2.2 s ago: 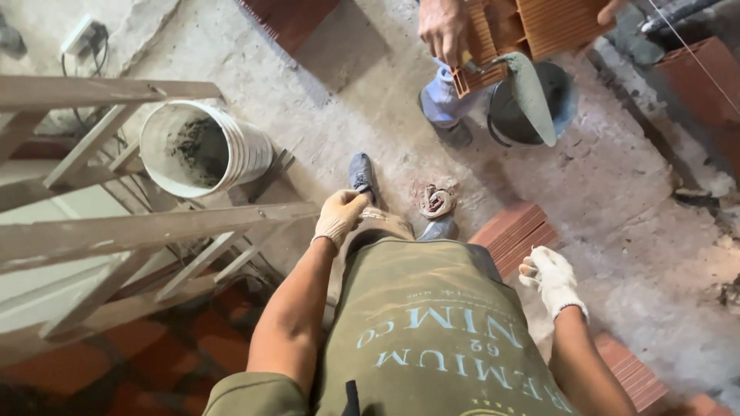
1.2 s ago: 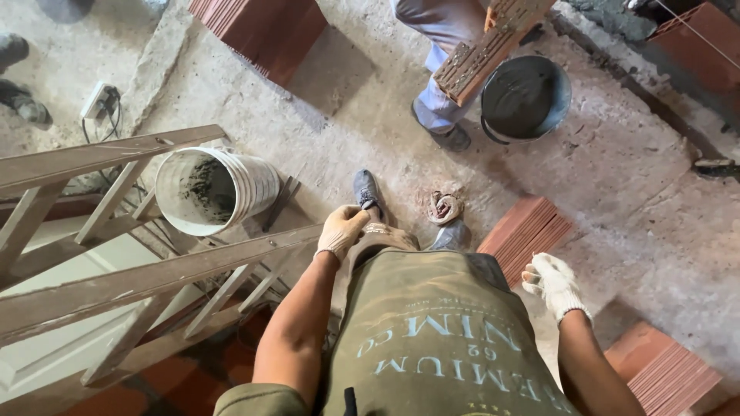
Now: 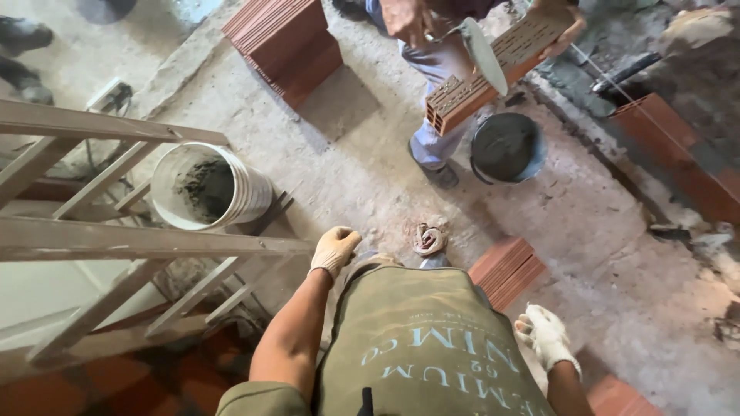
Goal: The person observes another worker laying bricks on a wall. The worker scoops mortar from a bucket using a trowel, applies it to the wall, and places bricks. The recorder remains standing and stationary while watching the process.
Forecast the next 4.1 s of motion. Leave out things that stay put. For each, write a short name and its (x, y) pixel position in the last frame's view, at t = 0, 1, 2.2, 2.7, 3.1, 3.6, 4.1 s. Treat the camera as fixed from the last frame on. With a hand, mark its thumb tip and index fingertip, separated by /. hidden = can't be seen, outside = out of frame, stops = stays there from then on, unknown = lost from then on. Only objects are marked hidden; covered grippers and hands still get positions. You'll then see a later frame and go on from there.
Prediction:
left hand: (357, 237)/(360, 237) (298, 253)/(304, 254) (314, 254)/(322, 255) stops
right hand: (530, 306)/(530, 306) (485, 334)/(484, 337) (492, 350)/(491, 353) stops

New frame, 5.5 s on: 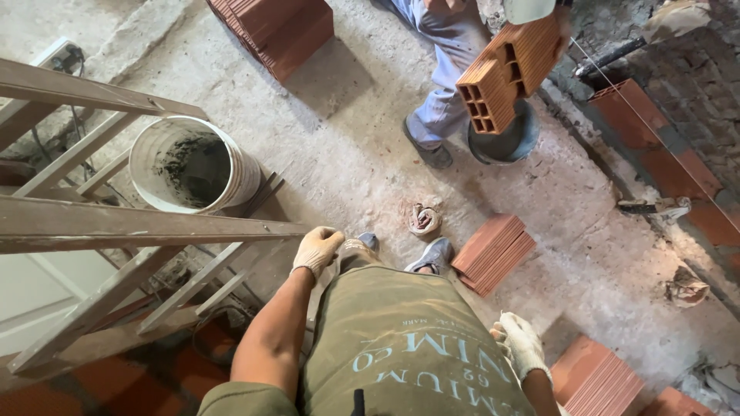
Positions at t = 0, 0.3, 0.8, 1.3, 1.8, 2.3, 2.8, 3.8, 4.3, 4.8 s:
left hand: (341, 237)/(344, 238) (340, 236)/(344, 237) (341, 235)/(343, 236) (343, 231)/(346, 232) (346, 231)/(349, 231) (347, 229)/(350, 231) (347, 228)/(350, 230) (349, 224)/(350, 224) (350, 219)/(338, 215) (370, 221)/(368, 219)
right hand: (505, 314)/(503, 316) (504, 314)/(501, 317) (503, 314)/(500, 316) (504, 312)/(501, 313) (502, 313)/(501, 314) (501, 312)/(500, 313) (502, 309)/(501, 310) (498, 310)/(496, 310) (480, 309)/(479, 316) (491, 312)/(504, 324)

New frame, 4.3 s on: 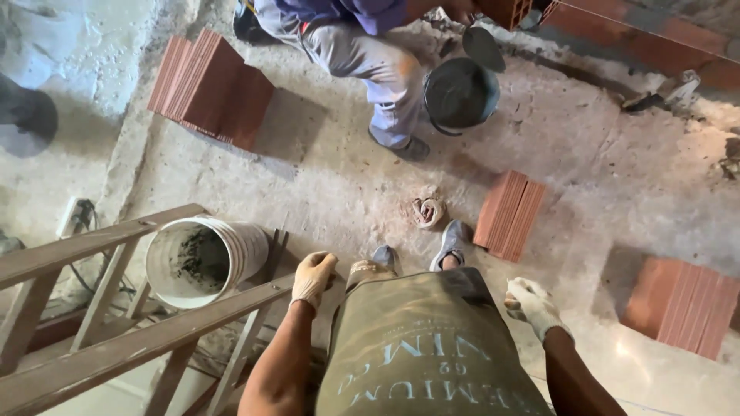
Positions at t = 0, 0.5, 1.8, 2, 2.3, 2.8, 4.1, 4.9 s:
left hand: (339, 257)/(330, 256) (349, 255)/(351, 252) (359, 244)/(360, 242) (362, 243)/(362, 240) (374, 234)/(373, 237) (406, 214)/(404, 217) (426, 219)/(407, 222) (425, 226)/(407, 229)
right hand: (506, 285)/(509, 292) (513, 286)/(530, 294) (518, 281)/(534, 289) (522, 277)/(528, 283) (540, 272)/(558, 283) (572, 253)/(586, 259) (578, 232)/(583, 233) (572, 235)/(577, 236)

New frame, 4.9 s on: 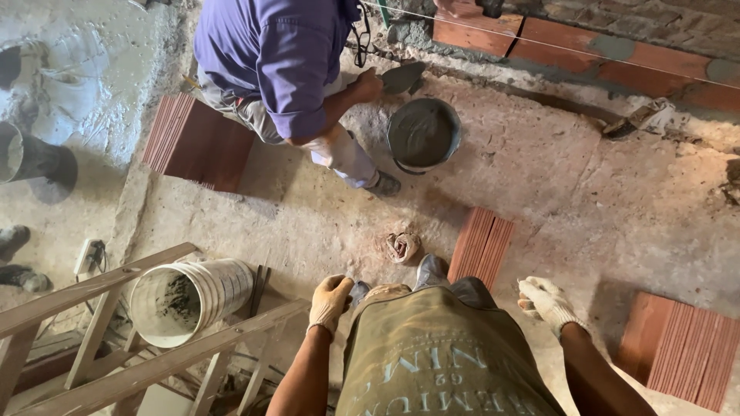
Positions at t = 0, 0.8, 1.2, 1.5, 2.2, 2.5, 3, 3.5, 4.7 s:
left hand: (354, 279)/(344, 279) (350, 284)/(341, 284) (348, 288)/(338, 287) (332, 298)/(338, 304) (266, 316)/(274, 318) (256, 334)/(258, 332) (271, 331)/(272, 328) (287, 324)/(284, 319) (385, 358)/(375, 347)
right hand: (514, 283)/(526, 282) (514, 285)/(525, 282) (508, 288)/(519, 286) (512, 285)/(516, 283) (469, 274)/(467, 274) (427, 265)/(451, 257) (416, 289)/(435, 279) (464, 332)/(479, 328) (536, 366)/(545, 362)

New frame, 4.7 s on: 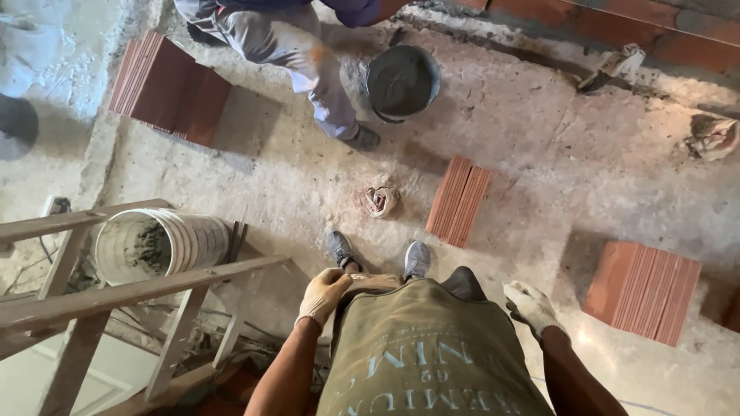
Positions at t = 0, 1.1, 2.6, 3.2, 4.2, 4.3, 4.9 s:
left hand: (353, 275)/(345, 270) (346, 291)/(337, 287) (347, 281)/(339, 277) (348, 278)/(340, 275) (343, 278)/(340, 284) (343, 278)/(339, 283) (347, 279)/(347, 281)
right hand: (501, 286)/(511, 285) (495, 281)/(508, 279) (490, 280)/(500, 279) (487, 273)/(498, 271) (484, 270)/(492, 268) (485, 272)/(492, 270) (492, 274)/(495, 275)

